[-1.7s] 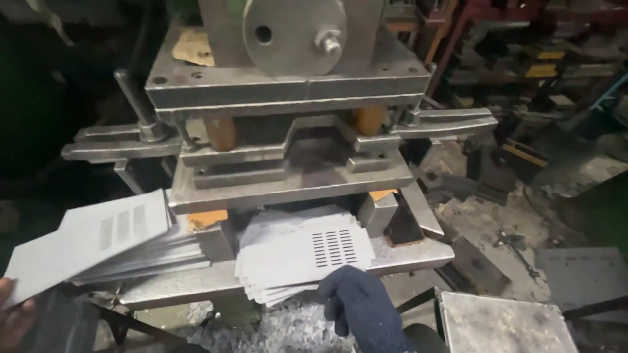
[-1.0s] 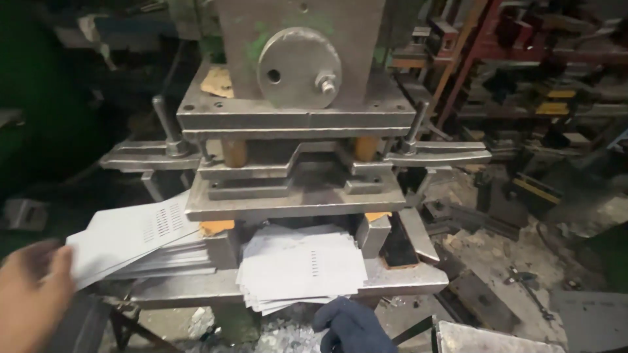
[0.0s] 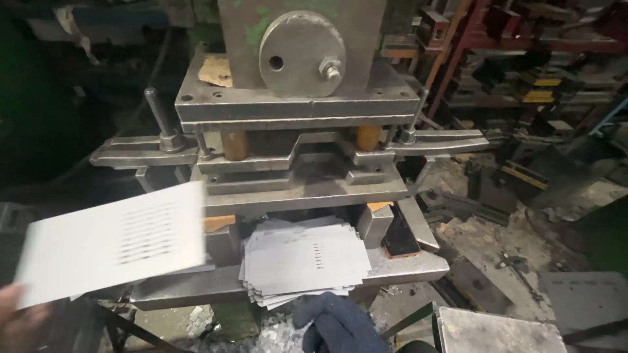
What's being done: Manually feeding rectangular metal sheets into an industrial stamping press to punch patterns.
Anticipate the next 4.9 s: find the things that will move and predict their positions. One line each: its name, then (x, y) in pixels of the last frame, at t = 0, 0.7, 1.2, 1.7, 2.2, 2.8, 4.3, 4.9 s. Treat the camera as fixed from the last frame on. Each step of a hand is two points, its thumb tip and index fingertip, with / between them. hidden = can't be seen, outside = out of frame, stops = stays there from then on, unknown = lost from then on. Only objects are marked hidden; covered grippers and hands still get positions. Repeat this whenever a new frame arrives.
slotted metal sheet: (116, 242) hidden hidden hidden hidden (314, 263) (302, 262) (302, 262)
slotted metal sheet: hidden (134, 242) (134, 242) (134, 242) (134, 242) (144, 238) (312, 159) (314, 155)
left hand: (88, 269)/(101, 274) (218, 219)/(239, 221) (174, 265)/(135, 226) (174, 267)/(135, 225) (171, 265)/(134, 223) (79, 265)/(98, 237) (202, 265)/(163, 215) (205, 270)/(165, 216)
right hand: (321, 320)/(304, 325) (312, 162)/(317, 168) (316, 167)/(320, 171) (316, 171)/(320, 174) (315, 178)/(320, 175) (341, 292)/(325, 296) (315, 198)/(309, 198) (322, 176)/(324, 175)

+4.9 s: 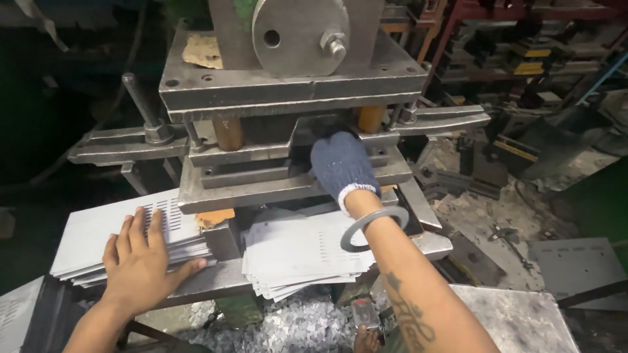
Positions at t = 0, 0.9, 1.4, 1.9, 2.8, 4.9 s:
slotted metal sheet: (310, 135) hidden hidden (314, 228) (306, 246) hidden
slotted metal sheet: (126, 230) (126, 230) (118, 235) (109, 240) hidden (314, 240)
left hand: (203, 261)/(155, 208) (66, 248)/(59, 257) unknown
right hand: (320, 157)/(322, 155) (306, 156)/(311, 158) (322, 160)/(322, 155) (344, 261)/(330, 266) (308, 147)/(313, 155) (349, 265)/(331, 268)

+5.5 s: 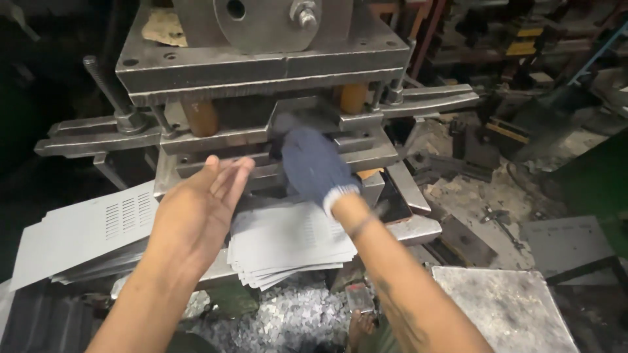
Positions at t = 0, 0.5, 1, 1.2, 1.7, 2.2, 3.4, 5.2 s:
slotted metal sheet: (285, 120) (290, 110) hidden hidden hidden (301, 219) (290, 229) hidden
slotted metal sheet: (90, 230) (90, 230) (95, 225) (92, 229) (102, 226) hidden (290, 111) (291, 227)
left hand: (210, 160)/(229, 163) (56, 201)/(73, 198) (8, 244)/(28, 244) (8, 267)/(26, 268) (17, 276)/(25, 279) unknown
right hand: (290, 143)/(283, 152) (301, 133)/(305, 134) (289, 129)/(295, 136) (290, 139)/(295, 140) (297, 152)/(302, 138) (331, 245)/(314, 248) (296, 133)/(302, 138) (326, 250)/(309, 260)

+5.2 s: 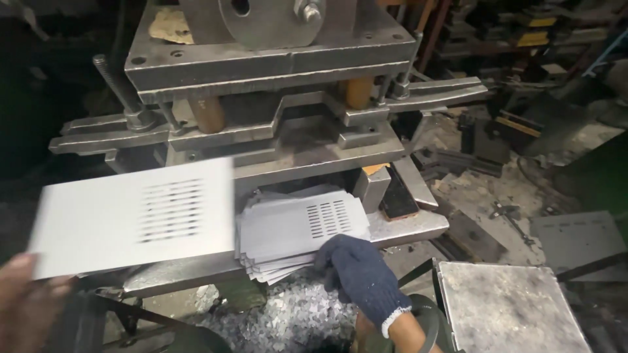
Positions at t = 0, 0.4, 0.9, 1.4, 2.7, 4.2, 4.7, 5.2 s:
slotted metal sheet: (134, 217) (293, 157) hidden hidden (309, 225) (295, 231) stops
slotted metal sheet: hidden (116, 226) (116, 226) (118, 227) (114, 229) hidden hidden (299, 121)
slotted metal sheet: hidden hidden hidden hidden hidden (119, 214) (119, 214) (168, 207)
left hand: (60, 247)/(79, 250) (216, 175)/(236, 179) (193, 246)/(215, 244) (41, 255)/(54, 267) (31, 283)/(44, 285) (59, 249)/(35, 264) (38, 248)/(46, 254) unknown
right hand: (339, 250)/(322, 260) (321, 215)/(303, 226) (306, 127)/(306, 142) (303, 126)/(307, 134) (343, 251)/(326, 258) (303, 125)/(308, 131) (306, 126)/(309, 135) (313, 149)/(302, 152)

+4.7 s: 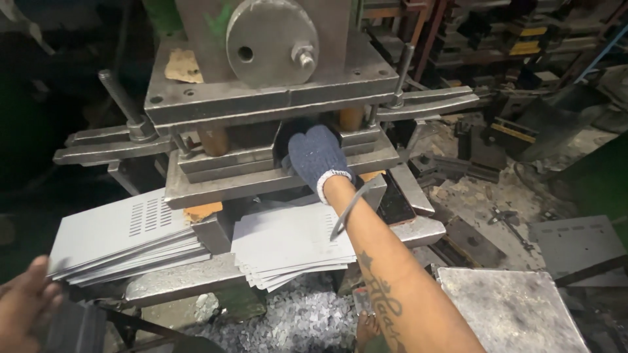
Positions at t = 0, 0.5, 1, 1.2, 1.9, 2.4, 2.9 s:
slotted metal sheet: hidden (290, 133) (303, 233) (290, 243) stops
slotted metal sheet: (118, 227) (165, 219) (226, 209) (255, 204) hidden hidden (293, 128)
right hand: (297, 137)/(300, 145) (304, 159)/(294, 162) (340, 257)/(322, 260) (326, 266)/(315, 282) (293, 142)/(296, 160) (288, 143)/(293, 147) (290, 145)/(298, 150)

